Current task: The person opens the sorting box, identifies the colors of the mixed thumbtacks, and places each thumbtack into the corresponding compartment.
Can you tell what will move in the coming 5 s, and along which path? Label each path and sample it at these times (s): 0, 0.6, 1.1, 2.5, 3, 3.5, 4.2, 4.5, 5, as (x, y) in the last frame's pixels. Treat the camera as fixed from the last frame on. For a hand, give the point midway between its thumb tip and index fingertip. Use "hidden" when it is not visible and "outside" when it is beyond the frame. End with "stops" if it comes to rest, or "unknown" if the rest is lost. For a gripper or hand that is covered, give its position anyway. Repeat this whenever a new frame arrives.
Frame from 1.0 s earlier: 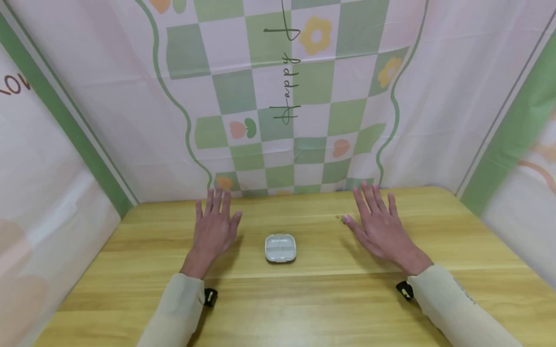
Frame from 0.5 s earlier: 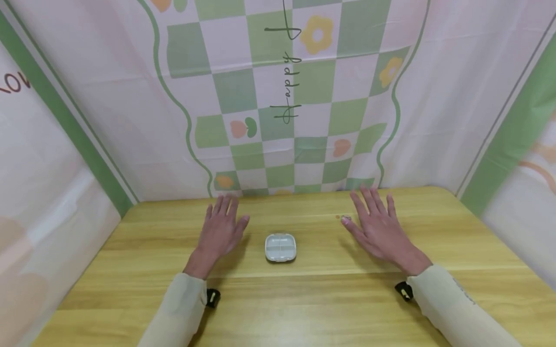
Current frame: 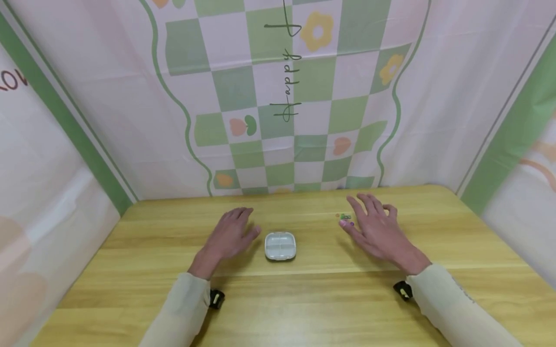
white four-compartment sorting box with clear hinged lid: (280, 246) (280, 246) (281, 245) (294, 254) (297, 256) (301, 259) stops
left hand: (267, 218) (283, 234) (286, 242) (301, 254) (304, 257) (308, 259) stops
right hand: (356, 209) (353, 215) (347, 222) (326, 253) (324, 263) (322, 269) (324, 265) (323, 265) (319, 264)

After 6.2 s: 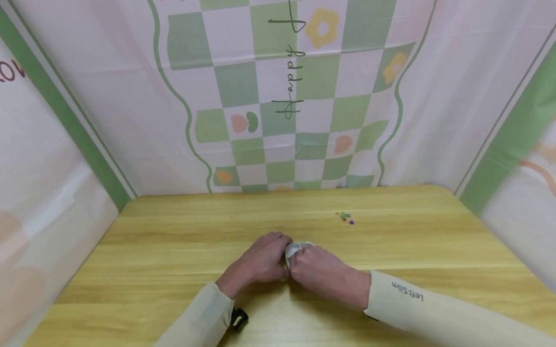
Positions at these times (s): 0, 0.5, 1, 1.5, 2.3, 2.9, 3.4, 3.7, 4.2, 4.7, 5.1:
right hand: (312, 263) (315, 268) (316, 267) (319, 258) (313, 240) (311, 227) (310, 227) (309, 227) (320, 217) (336, 209) (349, 206)

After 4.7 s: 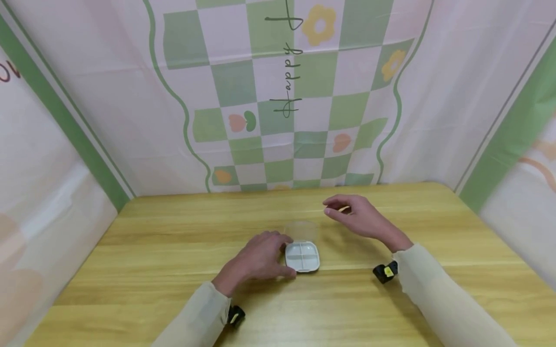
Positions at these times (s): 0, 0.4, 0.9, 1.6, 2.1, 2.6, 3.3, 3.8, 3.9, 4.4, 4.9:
purple thumbtack: (351, 221) (351, 221) (351, 221) (351, 220) (351, 221) (351, 221) (350, 220) (344, 220) (342, 221) (336, 224) (328, 229)
right hand: (335, 208) (348, 205) (362, 213) (361, 223) (361, 224) (362, 226) (362, 223) (357, 223) (356, 223) (350, 226) (340, 230)

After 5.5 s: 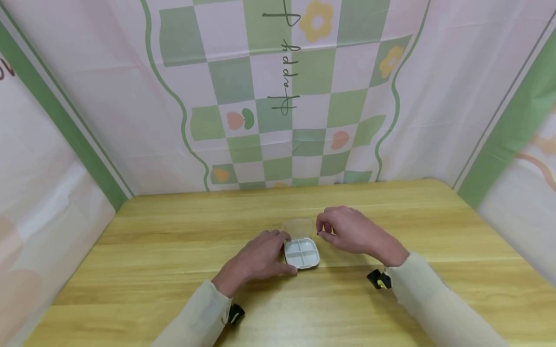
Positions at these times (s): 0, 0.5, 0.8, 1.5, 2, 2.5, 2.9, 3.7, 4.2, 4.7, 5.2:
purple thumbtack: (318, 233) (313, 240) (312, 242) (312, 244) (311, 243) hidden hidden hidden hidden hidden hidden
right hand: (331, 235) (327, 241) (326, 244) (325, 244) (325, 244) (326, 244) (327, 243) (340, 230) (347, 225) (357, 219) (358, 216)

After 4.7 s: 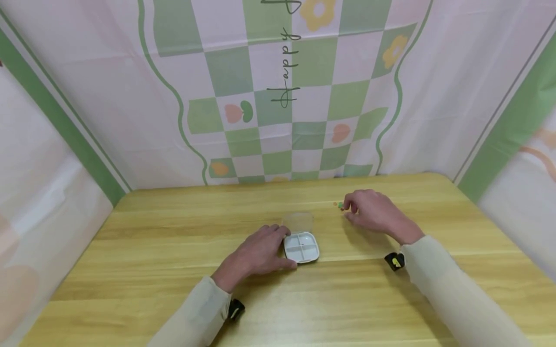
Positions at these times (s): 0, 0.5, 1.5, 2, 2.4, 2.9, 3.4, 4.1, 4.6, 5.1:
dark brown thumbtack: (342, 209) (342, 209) (342, 208) (342, 208) (341, 208) (337, 213) (330, 218) (319, 227) (313, 231) (309, 235)
right hand: (357, 214) (358, 210) (355, 210) (357, 209) (354, 209) (350, 216) (343, 220) (334, 227) (327, 232) (323, 237)

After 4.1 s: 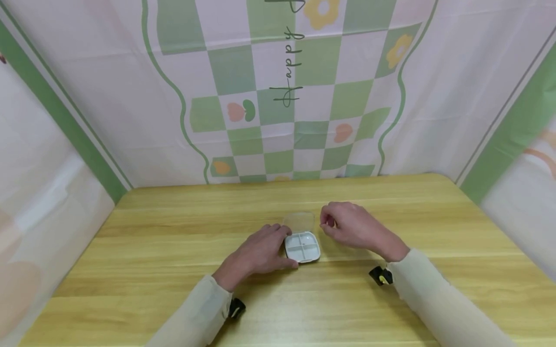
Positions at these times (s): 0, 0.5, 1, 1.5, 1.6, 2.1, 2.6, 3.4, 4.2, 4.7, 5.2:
dark brown thumbtack: (321, 227) (314, 230) (311, 234) (310, 236) (307, 244) stops
right hand: (336, 227) (328, 232) (324, 237) (324, 238) (325, 238) (327, 238) (334, 232) (345, 217) (355, 211) stops

